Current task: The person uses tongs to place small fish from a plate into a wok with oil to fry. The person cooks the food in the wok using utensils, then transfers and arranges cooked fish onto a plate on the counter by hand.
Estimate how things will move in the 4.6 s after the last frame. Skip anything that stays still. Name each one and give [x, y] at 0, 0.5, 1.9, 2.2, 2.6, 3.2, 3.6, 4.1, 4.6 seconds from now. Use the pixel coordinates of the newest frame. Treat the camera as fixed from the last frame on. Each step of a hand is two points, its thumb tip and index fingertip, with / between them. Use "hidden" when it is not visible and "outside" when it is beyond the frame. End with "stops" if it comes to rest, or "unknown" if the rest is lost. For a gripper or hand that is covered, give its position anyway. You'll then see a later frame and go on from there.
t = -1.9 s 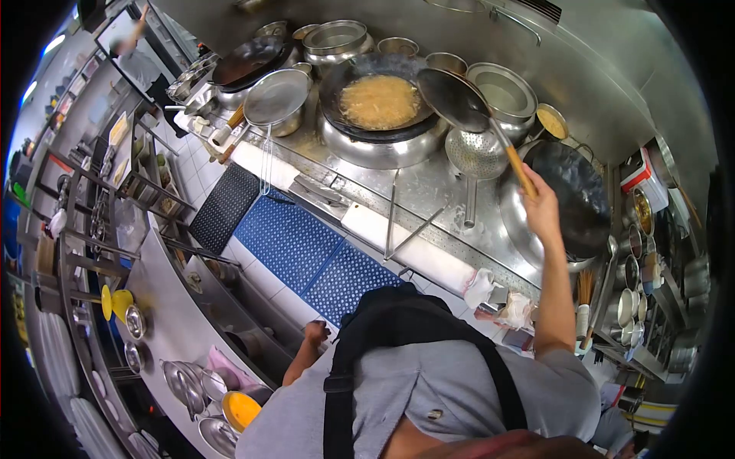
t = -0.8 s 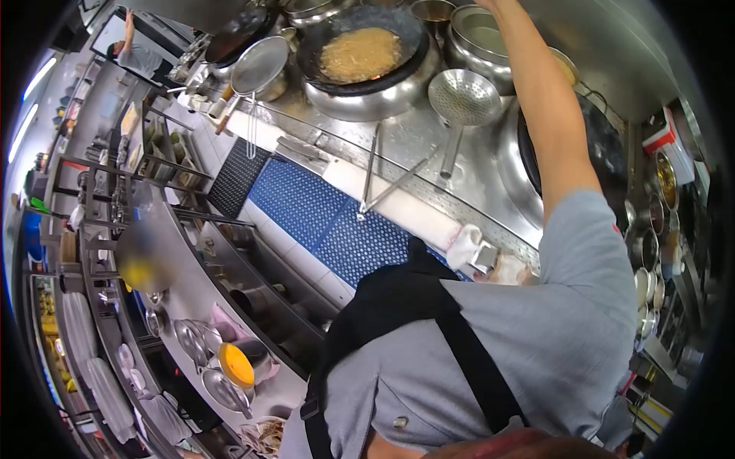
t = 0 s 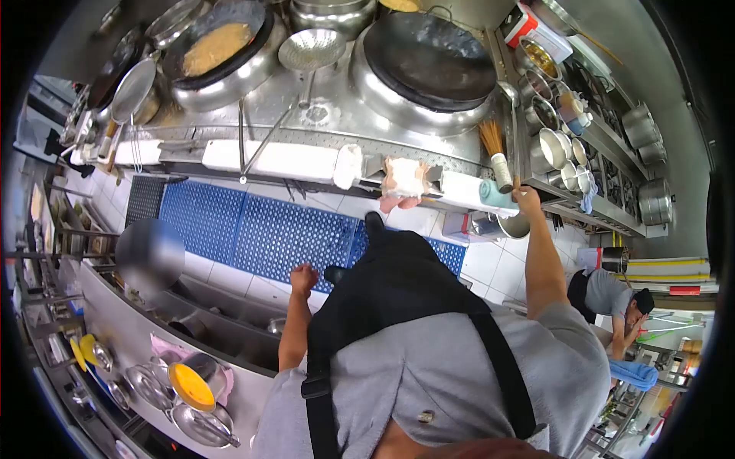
long steel ladle: [513, 124] [516, 74] outside outside outside outside [369, 25] [421, 144] [459, 164]
perforated steel strainer scoop: [311, 53] [311, 53] [321, 35] [318, 68] [324, 79] [309, 65] [306, 50] stops
left hand: [308, 264]/[312, 267] [277, 212]/[277, 215] [318, 58]/[317, 63] [319, 103]/[321, 109] [318, 106]/[317, 116] [308, 98]/[306, 102] [273, 110]/[260, 112] [251, 161]/[239, 160] [255, 159]/[246, 163]
right hand: [513, 191]/[521, 190] [518, 133]/[518, 133] [387, 24]/[385, 15] [389, 11]/[390, 11] [402, 3]/[399, 3] [392, 3]/[392, 5] [405, 42]/[404, 46] [486, 208]/[474, 203] [497, 242]/[495, 226]

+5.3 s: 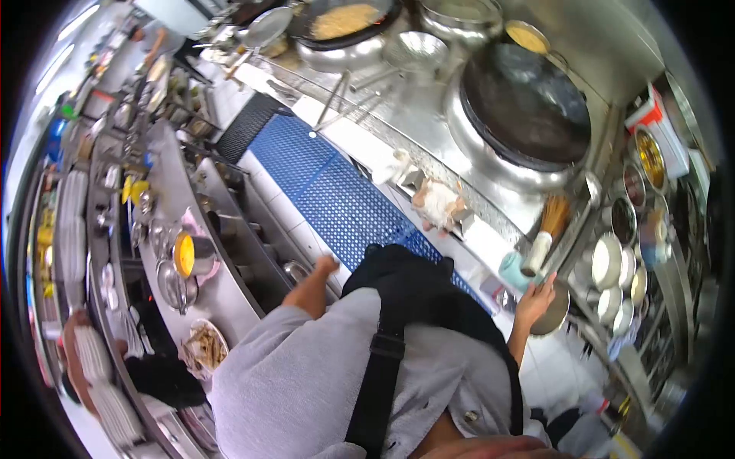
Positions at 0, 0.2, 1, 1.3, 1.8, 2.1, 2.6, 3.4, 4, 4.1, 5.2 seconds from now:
white plate of fried fish: [207, 345] [207, 345] [207, 345] [207, 345] [207, 345] [207, 345] [207, 345] [207, 345] [210, 348] [213, 348] [245, 354]
left hand: [339, 267]/[331, 264] [344, 321]/[340, 325] [371, 372]/[371, 368] [371, 397]/[369, 391] [362, 409]/[357, 402] [350, 412]/[349, 407] [315, 419]/[319, 414] outside outside stops
right hand: [536, 286]/[556, 274] [534, 258]/[546, 243] [449, 289]/[450, 286] [443, 293]/[448, 291] [348, 315]/[358, 309] [373, 313]/[380, 306] [395, 286]/[403, 279] [320, 301]/[330, 295] [220, 342]/[227, 346] [225, 345]/[233, 349] [226, 349]/[228, 343]

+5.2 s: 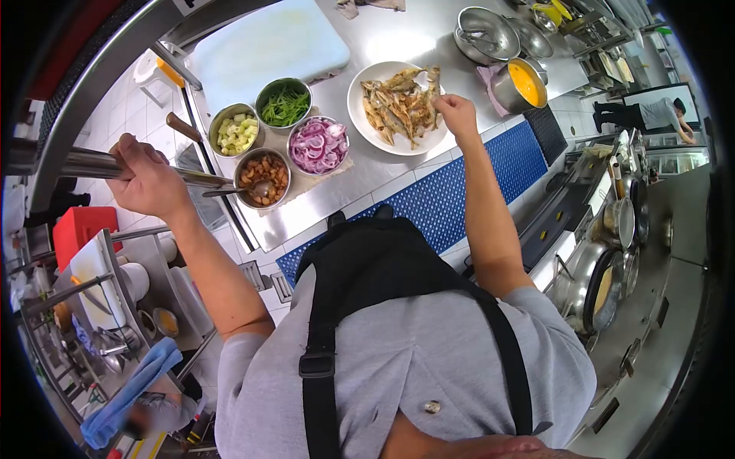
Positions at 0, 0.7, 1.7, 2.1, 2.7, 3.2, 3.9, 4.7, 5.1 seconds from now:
white plate of fried fish: [400, 108] [406, 85] stops
small fried fish: [420, 103] [420, 103] [409, 71] [415, 77] [407, 91] [399, 88] hidden hidden hidden
left hand: [127, 134]/[136, 141] [129, 135]/[134, 142] [129, 137]/[136, 141] [129, 138]/[137, 144] [130, 138]/[137, 142] [131, 137]/[137, 141] [125, 125]/[128, 125] [126, 131]/[123, 128] [128, 134]/[129, 125]
right hand: [434, 101]/[436, 103] [438, 134]/[433, 143] [417, 75]/[422, 73] [422, 74]/[426, 77] [414, 105]/[418, 103] [443, 113]/[448, 108] [447, 269]/[456, 267] [440, 300]/[435, 300] [443, 317]/[439, 312]

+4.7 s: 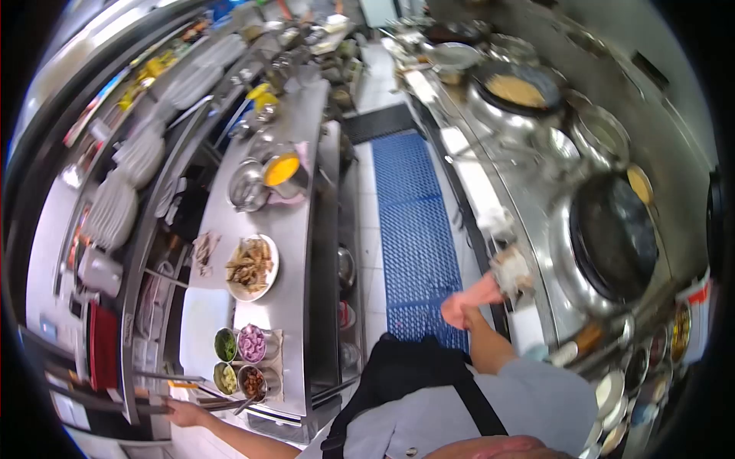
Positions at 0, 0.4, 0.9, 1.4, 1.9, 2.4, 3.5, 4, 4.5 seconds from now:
pink cloth: [472, 299] [485, 301] [484, 297] [488, 287] [483, 286] [488, 293] stops
left hand: [161, 399]/[162, 402] [162, 399]/[163, 400] [161, 400]/[163, 400] [160, 401]/[161, 401] [161, 400]/[165, 402] [168, 400]/[167, 399] [171, 403]/[167, 413] [341, 283]/[340, 281] [362, 257]/[361, 259]
right hand: [453, 301]/[453, 305] [481, 299]/[476, 301] [463, 296]/[463, 300] [469, 279]/[471, 282] [464, 274]/[465, 277] [476, 288]/[476, 291] [469, 311]/[469, 320] [454, 292]/[454, 296] [444, 248]/[445, 251]

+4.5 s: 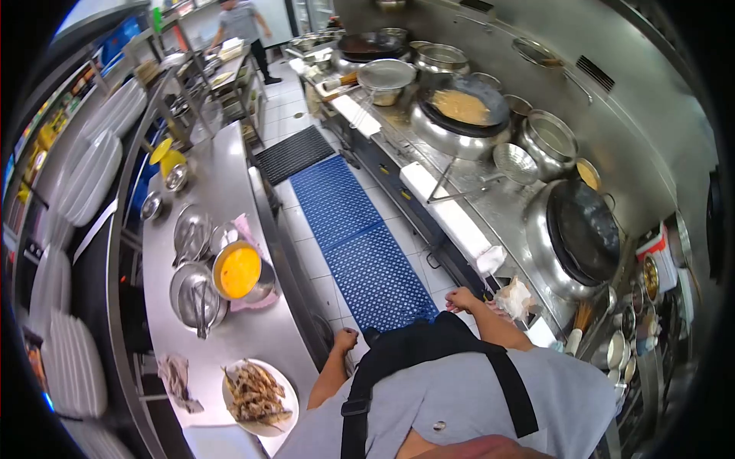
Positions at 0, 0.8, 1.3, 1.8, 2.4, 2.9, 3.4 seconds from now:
mesh skimmer with wooden handle: [537, 53] [537, 53] [536, 54] [523, 39] [479, 82] [458, 101] [456, 93]
left hand: [358, 331]/[357, 333] [340, 315]/[340, 320] [341, 281]/[338, 287] [338, 273]/[335, 273] [332, 267]/[332, 271] [333, 276]/[331, 284] [339, 263]/[336, 267]
right hand: [444, 297]/[444, 299] [543, 77]/[538, 86] [558, 58]/[552, 62] [529, 82]/[529, 79] [500, 104]/[502, 94] [491, 119]/[488, 104] [502, 119]/[497, 103]

